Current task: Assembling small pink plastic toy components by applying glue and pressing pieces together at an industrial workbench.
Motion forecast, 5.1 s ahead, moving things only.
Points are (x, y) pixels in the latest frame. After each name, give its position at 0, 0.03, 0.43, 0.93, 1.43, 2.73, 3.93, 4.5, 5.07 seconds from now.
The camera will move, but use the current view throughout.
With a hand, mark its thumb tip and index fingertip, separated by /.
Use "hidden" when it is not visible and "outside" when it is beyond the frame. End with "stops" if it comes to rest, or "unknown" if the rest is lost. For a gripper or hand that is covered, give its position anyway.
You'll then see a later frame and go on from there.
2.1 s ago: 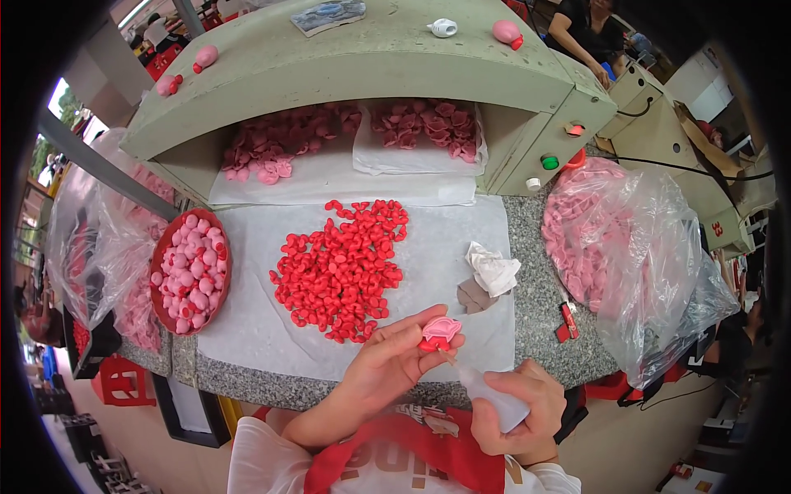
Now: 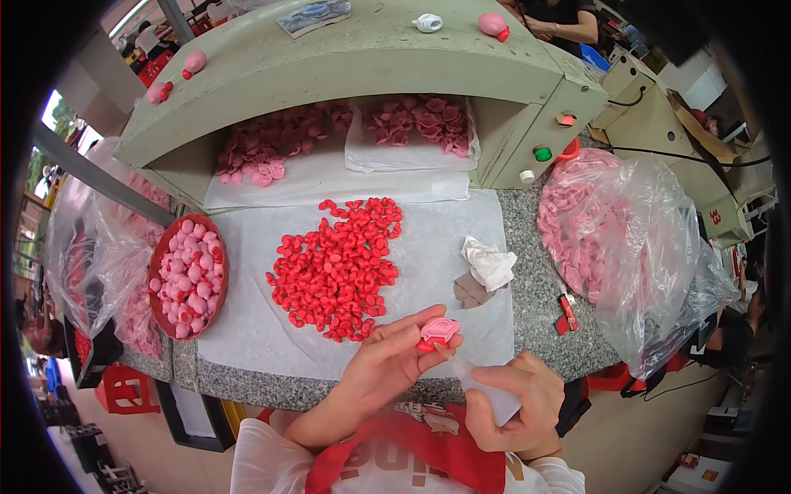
translucent glue bottle: (491, 394) (491, 394) (490, 393) (493, 395) (493, 395) (510, 387) (512, 388) (513, 390) (520, 390)
right hand: (472, 388)/(485, 368) (472, 388)/(485, 368) (479, 388)/(487, 372) (477, 386)/(489, 371) (473, 387)/(485, 372) (491, 377)/(505, 361) (498, 379)/(505, 366) (499, 379)/(506, 368) (507, 381)/(514, 369)

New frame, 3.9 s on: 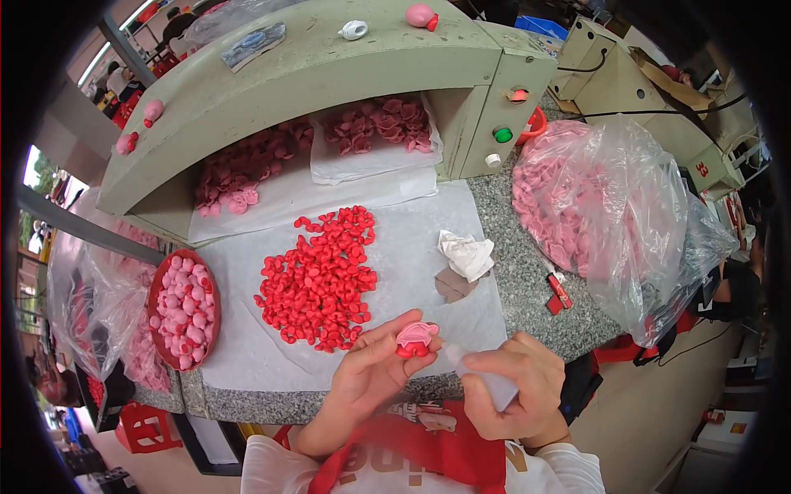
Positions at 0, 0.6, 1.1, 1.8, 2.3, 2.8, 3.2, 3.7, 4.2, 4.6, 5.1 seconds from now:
pink toy half with red feet: (415, 338) (413, 340) (409, 339) (408, 337) (391, 326) (393, 322) (405, 326) hidden hidden hidden (391, 321)
translucent glue bottle: (488, 380) (490, 382) (498, 381) (495, 385) (488, 323) (515, 279) stops
small red utility knife: (559, 290) (559, 290) (559, 290) (559, 290) (559, 290) (560, 278) (568, 296) (550, 287) (551, 280) stops
left hand: (385, 336)/(416, 312) (382, 337)/(415, 313) (378, 336)/(412, 312) (376, 336)/(409, 310) (361, 326)/(390, 303) (366, 317)/(392, 298) (376, 320)/(403, 302) unknown
right hand: (477, 372)/(479, 358) (479, 372)/(481, 360) (487, 373)/(490, 360) (482, 375)/(489, 362) (484, 338)/(488, 318) (549, 294)/(555, 275) (565, 297)/(559, 297) (538, 288)/(555, 292) (543, 282)/(558, 285) stops

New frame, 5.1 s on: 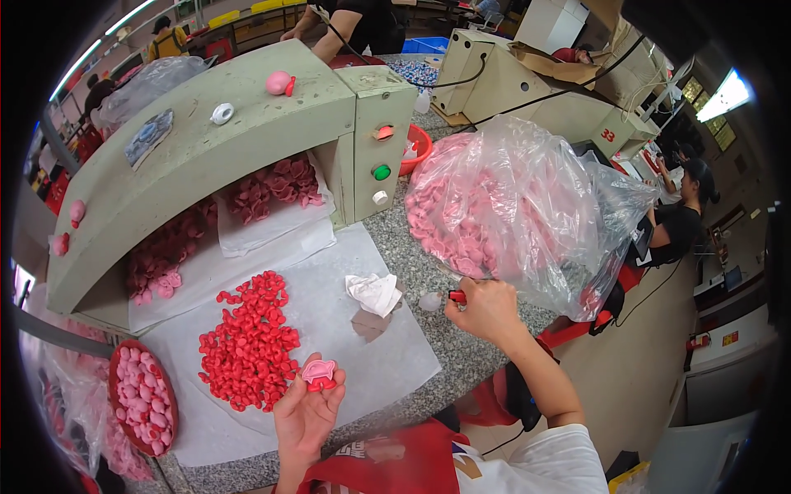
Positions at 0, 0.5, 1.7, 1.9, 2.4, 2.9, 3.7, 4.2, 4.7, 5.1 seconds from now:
pink toy half with red feet: (319, 374) (322, 367) hidden hidden (336, 397) (299, 433) (308, 451) (314, 429) (339, 383) (310, 380)
translucent glue bottle: (430, 301) (430, 301) (441, 347) (454, 344) (463, 359) (474, 410) hidden hidden (454, 400) (369, 409)
left hand: (293, 376)/(312, 354) (307, 376)/(317, 357) (282, 402)/(289, 385) (292, 404)/(300, 386) (319, 402)/(323, 392) (276, 438)/(293, 421) (284, 455)/(301, 443) (297, 430)/(314, 416) (314, 392)/(332, 367) (287, 392)/(299, 359)
right hand: (454, 300)/(470, 297) (455, 298)/(468, 288) (437, 352)/(445, 336) (444, 352)/(452, 336) (459, 367)/(466, 354) (469, 414)/(475, 403) (415, 349)/(420, 340) (435, 384)/(438, 374) (449, 408)/(444, 385) (370, 413)/(365, 383)

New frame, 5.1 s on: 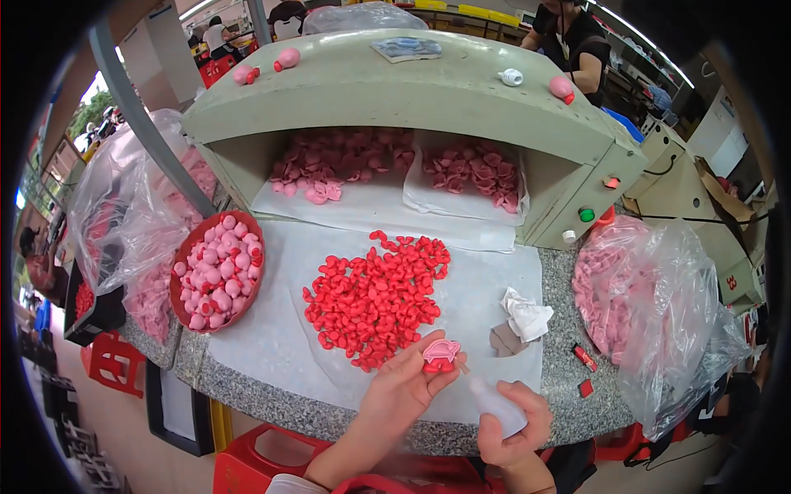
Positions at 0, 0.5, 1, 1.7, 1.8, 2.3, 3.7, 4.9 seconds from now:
translucent glue bottle: (498, 409) (481, 411) (477, 415) (480, 417) (485, 415) (489, 413) (488, 421) (491, 429)
left hand: (415, 353)/(437, 331) (410, 359)/(431, 336) (409, 364)/(428, 338) (412, 370)/(427, 340) stops
right hand: (487, 414)/(505, 383) (471, 411)/(483, 387) (465, 415)/(480, 390) (467, 417)/(481, 392) (470, 416)/(484, 392) (476, 414)/(488, 390) (477, 422)/(488, 399) (480, 428)/(493, 403)

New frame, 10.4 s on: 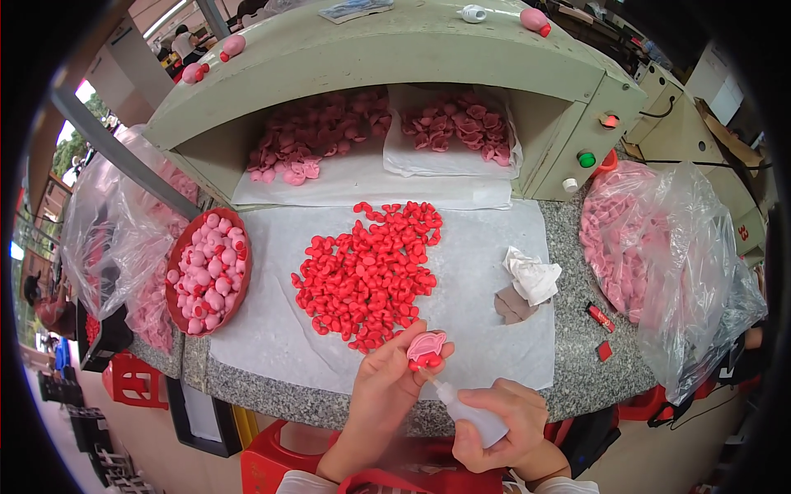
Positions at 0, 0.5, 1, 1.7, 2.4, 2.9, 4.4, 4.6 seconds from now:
pink toy half with red feet: hidden hidden (408, 347) (354, 324) (355, 345) (403, 342) (430, 365) (430, 366)
translucent glue bottle: hidden hidden (497, 392) (574, 257) stops
plain pink toy half shell: hidden hidden hidden hidden (447, 202) (469, 320) (442, 365) (442, 366)
right hand: (460, 418)/(470, 389) (468, 418)/(477, 392) (488, 389)/(502, 357) (517, 266)/(520, 250) (451, 194)/(454, 195) (479, 328)/(480, 304) (445, 378)/(445, 348) (447, 381)/(446, 350)

